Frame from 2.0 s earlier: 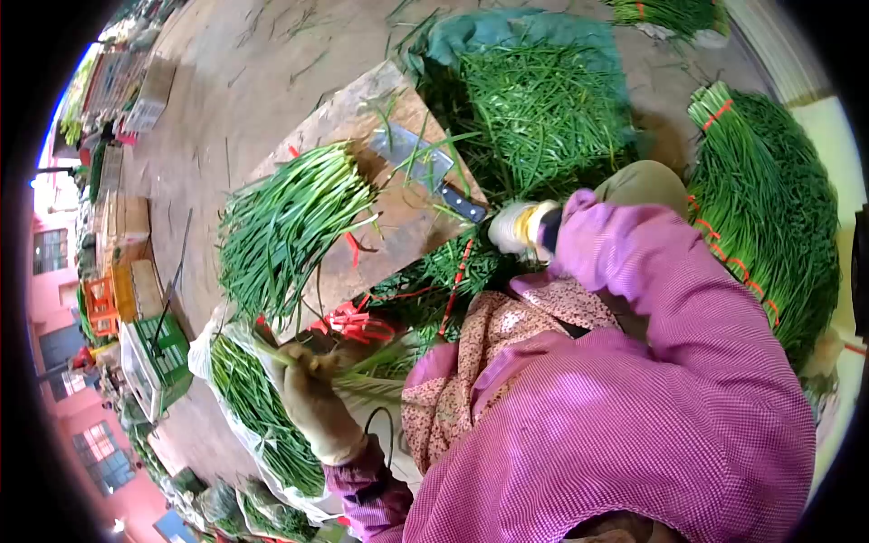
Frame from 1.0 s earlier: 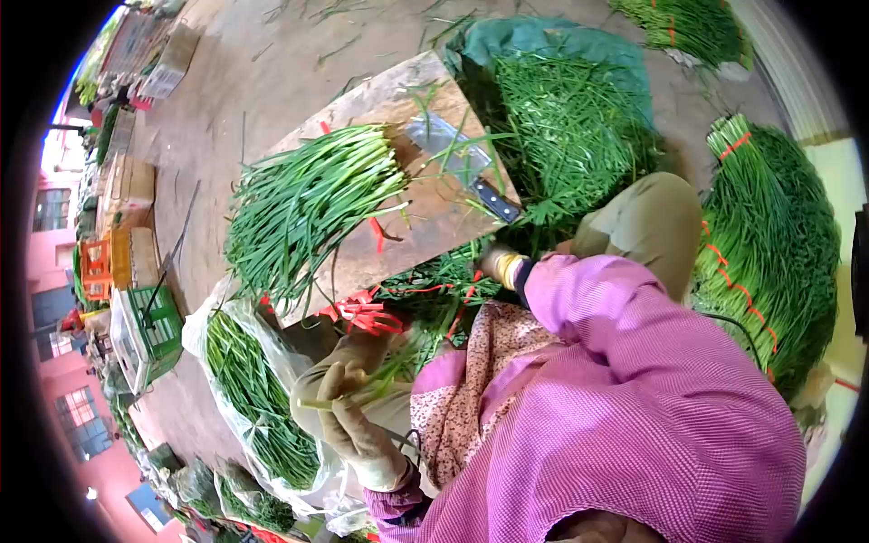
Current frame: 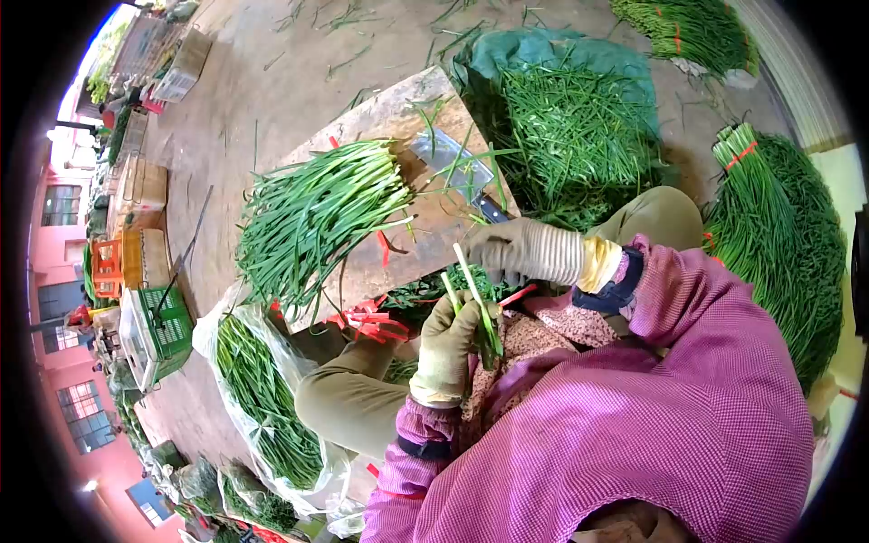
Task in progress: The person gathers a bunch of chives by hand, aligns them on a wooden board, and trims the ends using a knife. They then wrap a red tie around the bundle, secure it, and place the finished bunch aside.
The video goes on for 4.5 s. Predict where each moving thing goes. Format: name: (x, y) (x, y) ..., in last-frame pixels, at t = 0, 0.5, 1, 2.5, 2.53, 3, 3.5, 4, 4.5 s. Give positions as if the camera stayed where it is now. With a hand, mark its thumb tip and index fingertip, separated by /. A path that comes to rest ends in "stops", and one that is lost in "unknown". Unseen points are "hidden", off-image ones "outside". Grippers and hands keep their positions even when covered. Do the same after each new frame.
few loose chive stalks: (475, 310) (413, 330) (475, 371) (482, 327) (483, 326) (484, 347) (215, 246) hidden hidden
left hand: (473, 299)/(481, 293) (426, 325)/(417, 271) (437, 352)/(443, 328) (475, 321)/(493, 327) (472, 322)/(491, 327) (486, 331)/(503, 335) (289, 192)/(287, 186) (361, 189)/(345, 156) (356, 228)/(321, 167)
right hand: (470, 247)/(474, 264) (485, 284)/(492, 259) (426, 333)/(440, 320) (492, 281)/(482, 279) (494, 266)/(489, 263) (493, 242)/(499, 239) (486, 203)/(491, 212) (435, 170)/(442, 170) (346, 118)/(353, 117)

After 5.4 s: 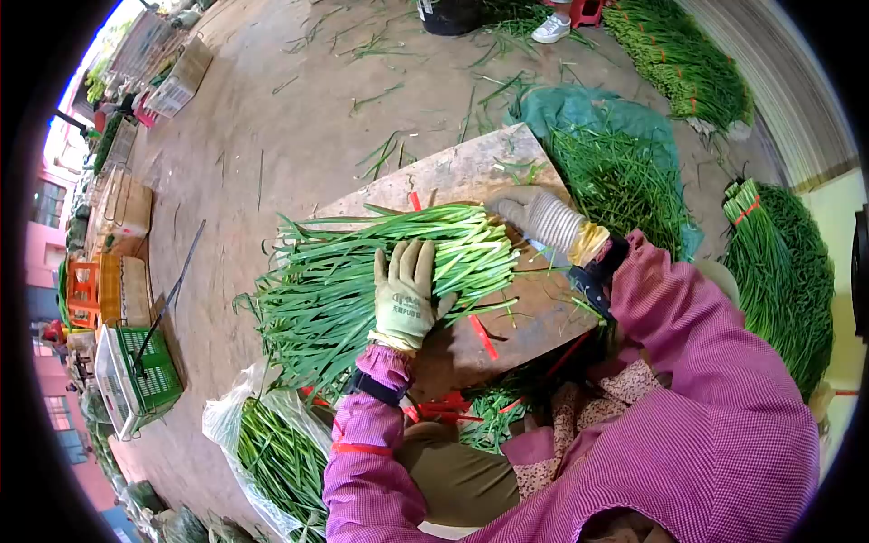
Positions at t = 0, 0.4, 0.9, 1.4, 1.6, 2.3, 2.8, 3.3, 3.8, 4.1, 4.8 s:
large bunch of chives: (369, 278) (369, 280) (361, 291) (362, 296) (362, 294) (369, 304) (371, 305) stops
red tie: (482, 335) (482, 335) (482, 335) (482, 335) (477, 327) (445, 260) (462, 285) (458, 279) (460, 294) (462, 300) (465, 302)
left hand: (451, 291)/(427, 238) (451, 290)/(427, 236) (455, 292)/(411, 230) (449, 286)/(430, 229) (449, 285)/(430, 229) (479, 309)/(441, 242) (475, 313)/(444, 243) stops
right hand: (497, 198)/(493, 200) (429, 189)/(437, 175) (426, 237)/(437, 233) (489, 310)/(476, 294) (488, 351)/(477, 338) (456, 257)/(461, 252) (496, 217)/(495, 205) (458, 280)/(464, 273) (478, 263)/(478, 237) (477, 259)/(488, 243) (468, 275)/(467, 268)

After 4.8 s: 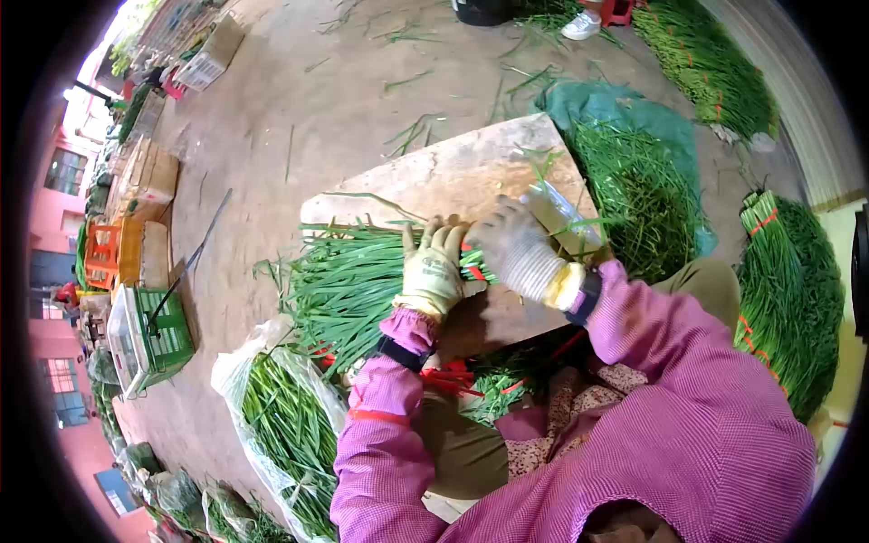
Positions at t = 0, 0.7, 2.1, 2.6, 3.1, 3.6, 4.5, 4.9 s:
red tie: (475, 271) (460, 251) (474, 269) stops
single chive stalk: hidden hidden (377, 36) (480, 91) (401, 203) (404, 228) (399, 220) (378, 151)
right hand: (480, 243)/(479, 237) (465, 247)/(472, 240) (414, 46)/(422, 55) (544, 110)/(537, 118) (465, 194)/(465, 192) (469, 217)/(473, 212) (476, 228)/(480, 217) (429, 209)/(431, 208)

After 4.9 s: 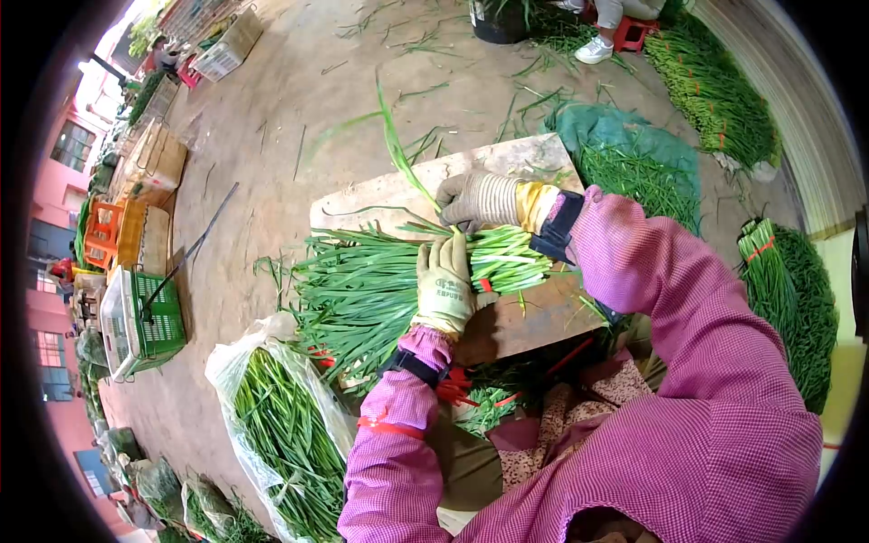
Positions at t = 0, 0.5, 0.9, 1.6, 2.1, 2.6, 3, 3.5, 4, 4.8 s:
right hand: (444, 216)/(445, 216) (497, 228)/(499, 224) (522, 220)/(517, 216) (485, 251)/(491, 245) (548, 198)/(531, 207) (522, 236)/(516, 234) (543, 193)/(531, 213) (551, 196)/(532, 207) (512, 232)/(516, 215) (458, 247)/(459, 249)

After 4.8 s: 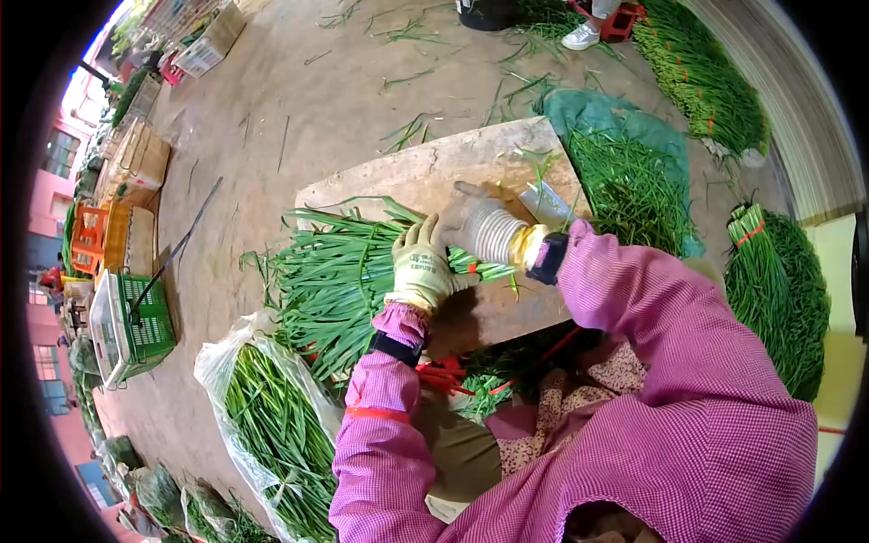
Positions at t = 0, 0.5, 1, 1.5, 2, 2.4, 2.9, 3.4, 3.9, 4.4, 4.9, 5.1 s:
large bunch of chives: (380, 271) (378, 272) (378, 272) (377, 273) (370, 276) (395, 277) (414, 275) (406, 280) (399, 284) (391, 279) (394, 273) (407, 267)
red tie: (471, 269) (452, 226) (452, 264) (453, 262) (455, 260) (479, 266) (511, 274) (509, 274) (510, 270) (510, 267) (505, 260) (503, 258)
left hand: (472, 278)/(439, 213) (468, 264)/(445, 217) (477, 280)/(446, 217) (451, 261)/(438, 221) (462, 270)/(443, 246) (482, 253)/(476, 245) (501, 245)/(504, 233) (491, 236)/(488, 226) (493, 240)/(488, 225) (495, 233)/(496, 226) (499, 206)/(497, 208) (509, 231)/(504, 224)
right hand: (448, 231)/(448, 233) (458, 248)/(467, 244) (459, 231)/(467, 220) (445, 243)/(452, 240) (450, 238)/(452, 236) (478, 230)/(481, 225) (506, 233)/(507, 232) (508, 243)/(510, 239) (506, 235)/(511, 225) (504, 239)/(507, 236) (488, 251)/(490, 250) (488, 267)/(493, 257)

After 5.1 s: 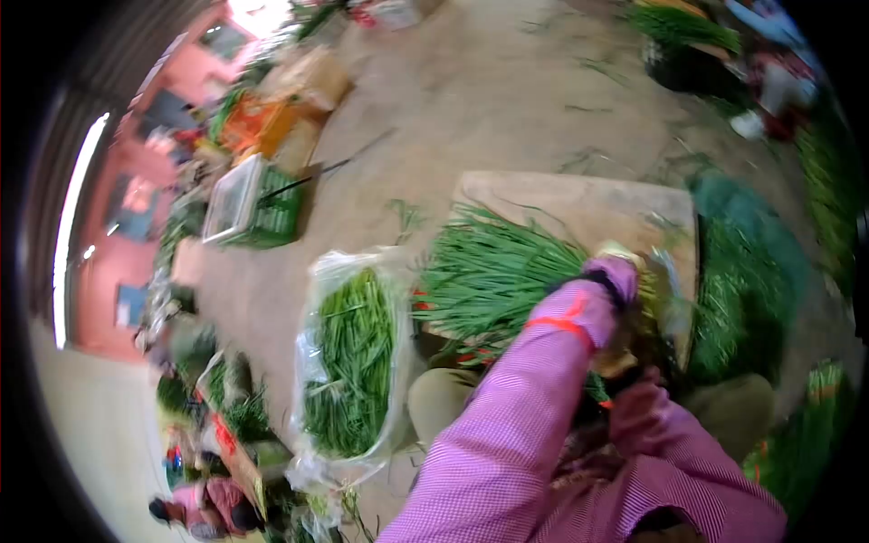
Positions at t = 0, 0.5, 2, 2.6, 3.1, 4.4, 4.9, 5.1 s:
large bunch of chives: (530, 271) (532, 280) (520, 277) (521, 280) (523, 275) (552, 277) (563, 276) (562, 276)
black-handled knife: (665, 292) (665, 292) (665, 292) (665, 292) (665, 292) (679, 302) (694, 295) (700, 305)
red tie: (608, 301) (606, 295) (604, 301) (609, 298) (614, 295) (618, 284) hidden hidden
left hand: (623, 280)/(621, 272) (631, 287)/(629, 280) (638, 288)/(634, 284) (629, 272)/(624, 269) (642, 278)/(636, 274) (633, 318)/(627, 234) (633, 309)/(634, 239) (626, 310)/(633, 244)
right hand: (594, 304)/(601, 297) (654, 260)/(642, 246) (602, 290)/(592, 291) (593, 294)/(588, 294) (599, 277)/(598, 269) (670, 342)/(695, 315) (680, 336)/(693, 320) (686, 345)/(696, 331)

